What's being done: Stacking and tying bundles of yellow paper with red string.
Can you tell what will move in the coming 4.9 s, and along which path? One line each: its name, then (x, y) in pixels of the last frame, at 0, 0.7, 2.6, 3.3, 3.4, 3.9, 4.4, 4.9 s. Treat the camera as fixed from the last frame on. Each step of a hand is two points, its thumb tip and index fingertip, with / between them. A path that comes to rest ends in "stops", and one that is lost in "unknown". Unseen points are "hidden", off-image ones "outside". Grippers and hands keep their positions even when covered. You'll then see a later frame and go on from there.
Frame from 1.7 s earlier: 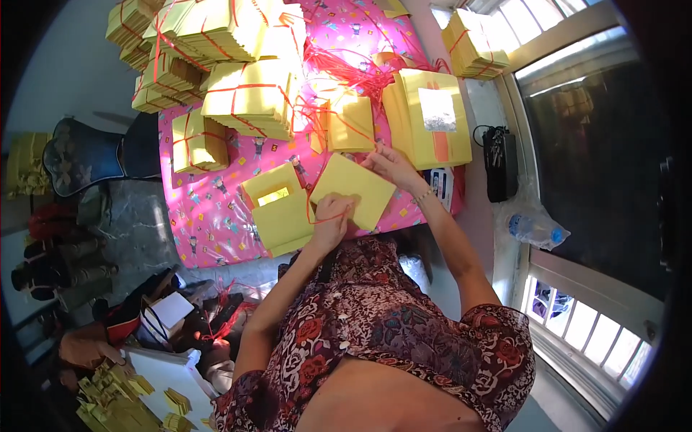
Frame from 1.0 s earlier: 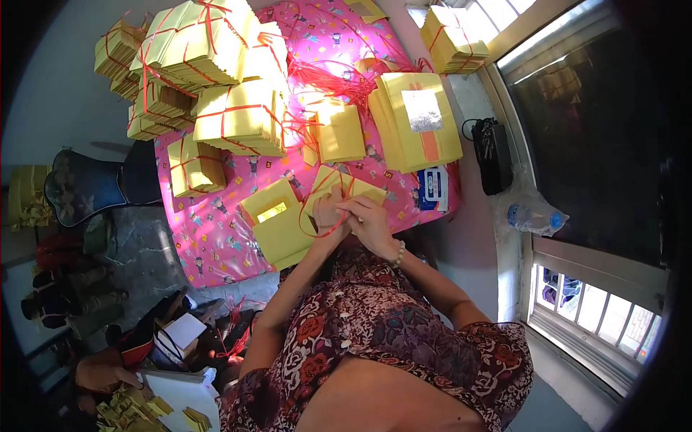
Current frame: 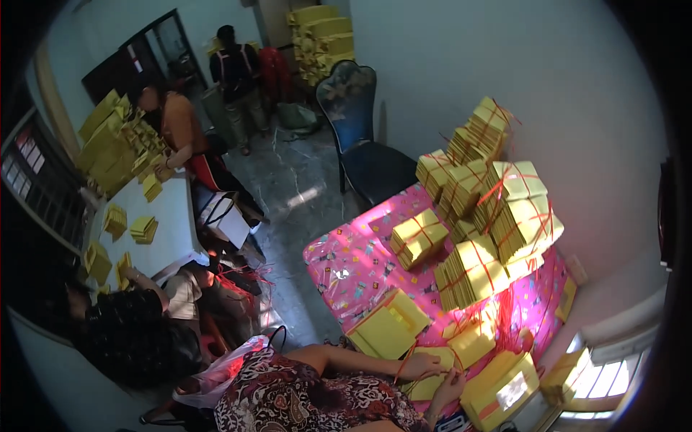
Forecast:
red string: (446, 363) (413, 358) (431, 376) (434, 375) (433, 375) (433, 374) (428, 372) (425, 369)
left hand: (437, 375)/(442, 372) (438, 376)/(437, 375) (430, 373)/(435, 367) (433, 374)/(448, 368) (433, 374)/(449, 369) (431, 369)/(443, 366) (433, 345)/(440, 343) (432, 335)/(430, 342)
right hand: (453, 370)/(452, 373) (452, 393)/(450, 393) (421, 415)/(413, 413) (441, 370)/(439, 375) (442, 371)/(438, 375) (430, 388)/(434, 391) (424, 395)/(422, 403) (420, 400)/(416, 406)

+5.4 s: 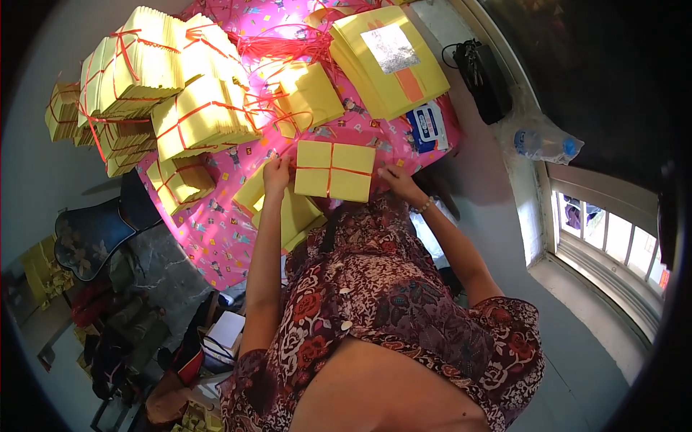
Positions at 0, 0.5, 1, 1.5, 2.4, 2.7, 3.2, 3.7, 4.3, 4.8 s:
red string: (330, 168) (327, 173) (330, 158) (332, 165) (341, 153) (342, 153) (349, 157) (353, 159) (345, 154) (344, 151)
left hand: (289, 156)/(294, 160) (302, 156)/(307, 155) (290, 137)/(306, 131) (276, 140)/(292, 135) (344, 156)/(340, 158) (365, 169)/(355, 169) (363, 161)/(359, 175) (359, 169)/(366, 162) (362, 162)/(362, 163) (362, 165)/(358, 170)
right hand: (379, 172)/(383, 178) (369, 169)/(370, 177) (382, 174)/(388, 170) (385, 182)/(384, 177) (356, 166)/(361, 159) (346, 159)/(350, 153) (382, 165)/(387, 163) (379, 162)/(381, 162) (377, 143)/(379, 141) (369, 157)/(372, 151)

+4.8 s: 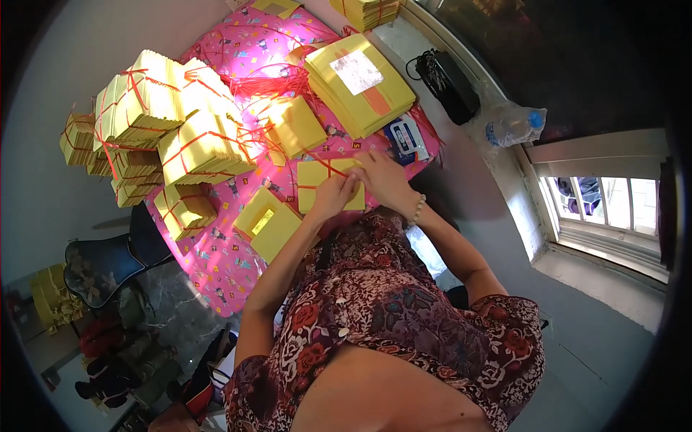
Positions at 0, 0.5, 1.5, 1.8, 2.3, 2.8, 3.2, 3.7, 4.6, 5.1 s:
red string: (333, 170) (351, 184) (348, 184) (343, 188) (343, 188) (351, 177) (352, 181) (355, 189) (351, 184) (334, 186)
left hand: (353, 182)/(350, 188) (352, 183)/(361, 173) (344, 189)/(348, 184) (332, 193)/(333, 188) (345, 179)/(348, 179) (354, 180)/(353, 179) (357, 181)/(354, 181) (352, 189)/(353, 186) (340, 191)/(342, 185) (295, 188)/(294, 176)
right hand: (355, 171)/(358, 165) (364, 171)/(362, 171) (366, 180)/(374, 174) (375, 188)/(383, 187) (372, 186)/(380, 188) (360, 185)/(368, 182) (361, 178)/(367, 177) (359, 186)/(358, 179) (374, 182)/(377, 176) (373, 182)/(367, 174)

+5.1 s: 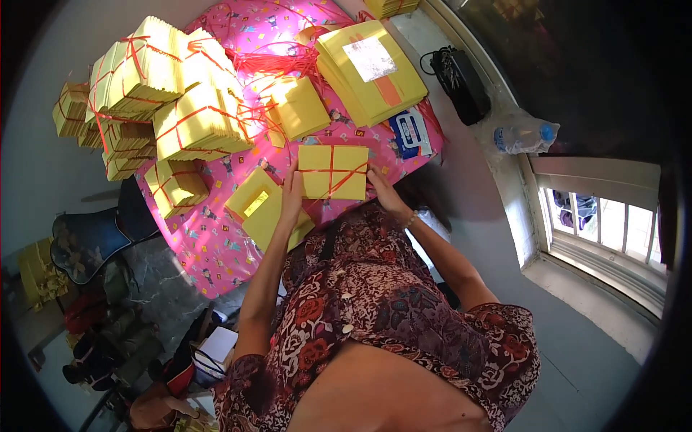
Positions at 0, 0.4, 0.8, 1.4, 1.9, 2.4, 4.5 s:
stack of folded yellow paper: (333, 173) (335, 183) (339, 181) (342, 182) stops
red string: (332, 171) (332, 166) (336, 164) (339, 166) (341, 167) (344, 182) (342, 168)
left hand: (293, 169)/(293, 157) (300, 158)/(309, 165) (313, 163)/(298, 160) (321, 163)/(311, 155) (321, 164)/(308, 157) (317, 169)/(314, 164) (318, 175)/(311, 172)
right hand: (372, 171)/(365, 162) (367, 148)/(355, 160) (365, 146)/(353, 157) (373, 149)/(361, 158) (359, 150)/(360, 138) (325, 167)/(317, 154) (371, 167)/(367, 161)

